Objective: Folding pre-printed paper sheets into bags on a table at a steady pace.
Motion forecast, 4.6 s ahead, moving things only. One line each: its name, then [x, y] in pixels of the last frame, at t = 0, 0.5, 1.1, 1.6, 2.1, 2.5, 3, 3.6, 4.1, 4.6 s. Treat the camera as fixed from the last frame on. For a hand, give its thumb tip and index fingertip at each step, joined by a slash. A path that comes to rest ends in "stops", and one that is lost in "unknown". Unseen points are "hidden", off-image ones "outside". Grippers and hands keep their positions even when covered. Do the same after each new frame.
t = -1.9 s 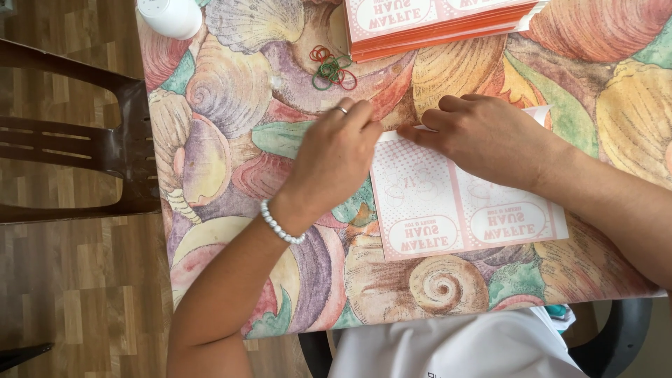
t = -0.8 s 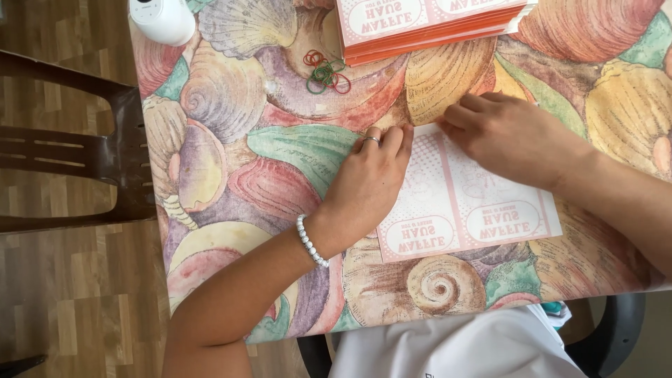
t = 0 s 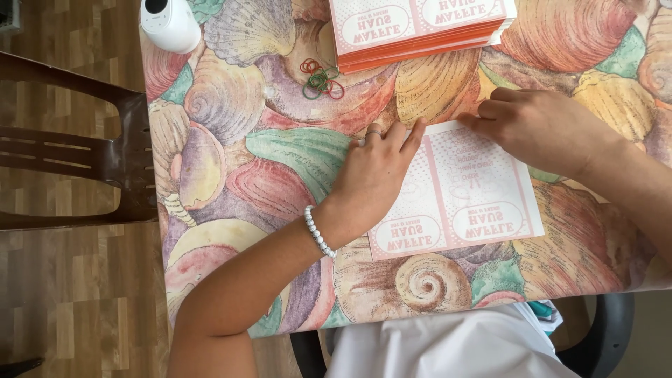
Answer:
bunch of Waffle Haus printed sheets with folded edges: [452, 186] [452, 186] [450, 186] [448, 185] [447, 183] [505, 83] [440, 84] [430, 97] [468, 205] [427, 202]
left hand: [390, 155]/[415, 123] [393, 150]/[421, 126] [392, 152]/[418, 128] [393, 138]/[407, 138] [442, 152]/[432, 132] [414, 104]/[416, 102] [380, 112]/[380, 120] [382, 121]/[386, 106] [336, 141]/[319, 112] [365, 172]/[359, 148]
right hand: [495, 126]/[466, 120] [509, 124]/[493, 128] [513, 105]/[495, 110] [507, 127]/[490, 115] [548, 79]/[544, 66] outside [401, 47]/outside [339, 38]/[345, 27] [386, 113]/[381, 110] [370, 130]/[369, 121]

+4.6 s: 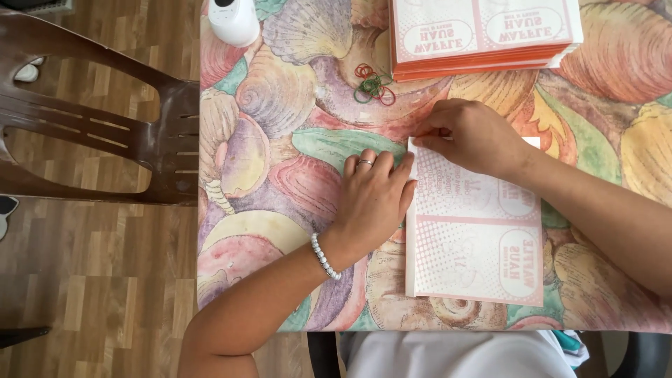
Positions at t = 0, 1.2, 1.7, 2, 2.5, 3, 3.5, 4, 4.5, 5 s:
left hand: [415, 181]/[411, 158] [415, 183]/[414, 147] [416, 183]/[412, 150] [414, 184]/[410, 149] [414, 182]/[408, 151] [417, 184]/[439, 141] [417, 188]/[435, 145] [421, 183]/[457, 144] [436, 168]/[450, 152] [440, 174]/[469, 149]
right hand: [420, 141]/[420, 132] [445, 156]/[447, 158] [448, 155]/[448, 159] [448, 156]/[445, 158] [447, 155]/[440, 157] [488, 161]/[468, 153] [514, 163]/[479, 152] [514, 161]/[475, 147] [533, 161]/[501, 155] [530, 165]/[495, 153]

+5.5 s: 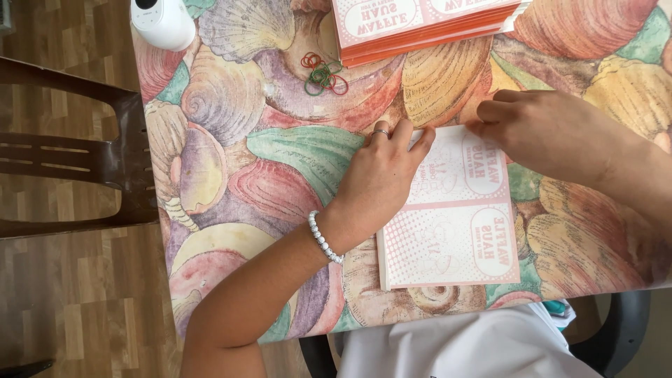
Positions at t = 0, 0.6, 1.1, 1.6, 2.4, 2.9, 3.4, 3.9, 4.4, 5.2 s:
bunch of Waffle Haus printed sheets with folded edges: [446, 206] [446, 208] [484, 161] [517, 106] [513, 135] [504, 132] [485, 124] [454, 121] [492, 99] [412, 137]
left hand: [397, 157]/[429, 131] [411, 150]/[407, 132] [439, 122]/[424, 100] [426, 119]/[437, 109] [408, 106]/[416, 97] [411, 103]/[417, 96] [409, 100]/[403, 86] [446, 124]/[395, 32] [424, 119]/[420, 87] [379, 98]/[376, 98]
right hand: [512, 134]/[494, 140] [527, 104]/[503, 82] [500, 128]/[511, 131] [544, 88]/[553, 70] [563, 98]/[553, 91] [556, 102]/[547, 79] [549, 129]/[539, 88] [448, 111]/[460, 25] [469, 101]/[508, 14] [442, 185]/[476, 152]

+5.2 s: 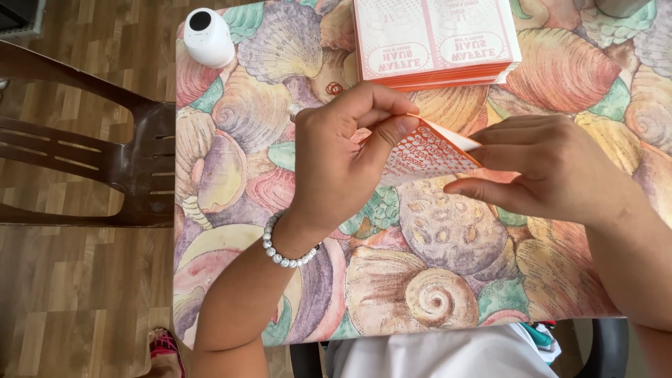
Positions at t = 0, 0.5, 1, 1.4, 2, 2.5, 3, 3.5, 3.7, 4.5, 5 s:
bunch of Waffle Haus printed sheets with folded edges: [430, 150] [433, 141] [462, 129] [466, 130] [466, 151] [474, 158] [477, 140] [488, 154] [492, 153] [486, 150] [486, 150]
left hand: [412, 114]/[410, 114] [414, 113]/[407, 114] [416, 120]/[411, 119] [413, 123]/[409, 116] [419, 125]/[414, 120] [417, 133]/[413, 133] [403, 150]/[406, 134] [433, 176]/[440, 142] [434, 180]/[440, 141] [437, 185]/[440, 138] [435, 187]/[438, 140]
right hand: [450, 194]/[479, 170] [483, 180]/[489, 154] [508, 130]/[521, 115] [511, 134]/[526, 110] [516, 132]/[528, 114] [459, 111]/[478, 57] [423, 161]/[434, 169] [456, 199]/[451, 194] [472, 199]/[468, 192] [470, 160]/[455, 131] [537, 129]/[539, 130]

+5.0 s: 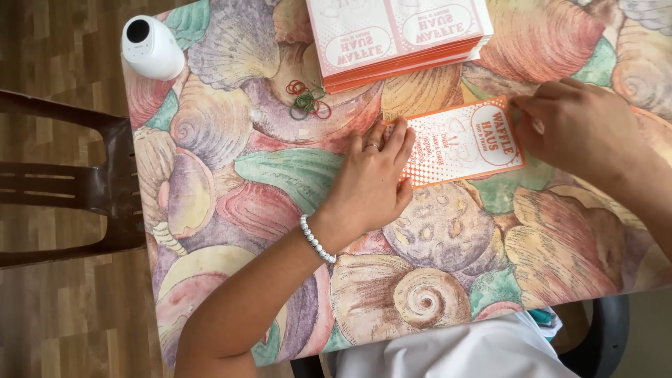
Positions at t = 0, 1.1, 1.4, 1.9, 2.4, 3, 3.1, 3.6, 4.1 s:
bunch of Waffle Haus printed sheets with folded edges: [455, 143] [464, 147] [476, 151] [636, 89] outside stops
bunch of flat Waffle Haus printed sheets: [394, 27] [394, 27] [394, 27] [394, 27] [394, 27] outside outside outside outside
left hand: [412, 180]/[411, 129] [413, 164]/[407, 129] [405, 130]/[401, 121] [464, 127]/[454, 126] [448, 77]/[433, 87] [323, 17]/[335, 44] [293, 12]/[314, 39] [354, 59]/[323, 38] [350, 46]/[340, 45]
right hand: [515, 105]/[518, 105] [505, 120]/[492, 108] [496, 110]/[488, 98] [667, 50]/[663, 52] [505, 11]/outside [389, 46]/[367, 56] [386, 44]/[371, 51] [377, 28]/[382, 33] [385, 26]/[400, 12]

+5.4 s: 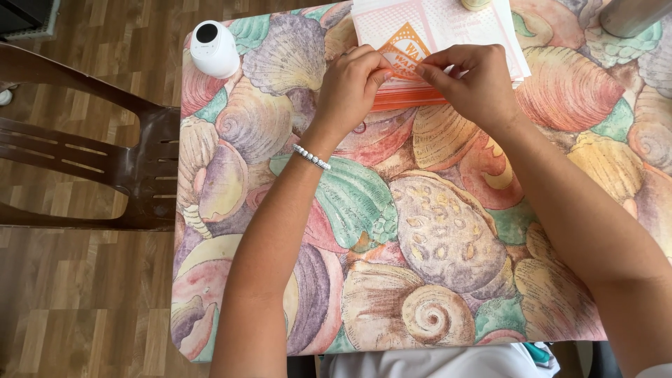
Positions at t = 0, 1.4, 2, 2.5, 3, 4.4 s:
bunch of flat Waffle Haus printed sheets: [436, 37] [409, 49] [420, 35] [469, 97] [464, 108] [456, 105]
small cream-colored bottle: [475, 3] [469, 10] [480, 3] outside outside hidden
left hand: [392, 73]/[389, 76] [319, 24]/[347, 43] [349, 52]/[351, 43] [383, 102]/[386, 85] [369, 103]/[378, 89] [365, 112]/[371, 106]
right hand: [419, 66]/[423, 68] [454, 19]/outside [507, 7]/outside [502, 99]/[513, 77] [503, 102]/[531, 78] [491, 106]/[504, 90]

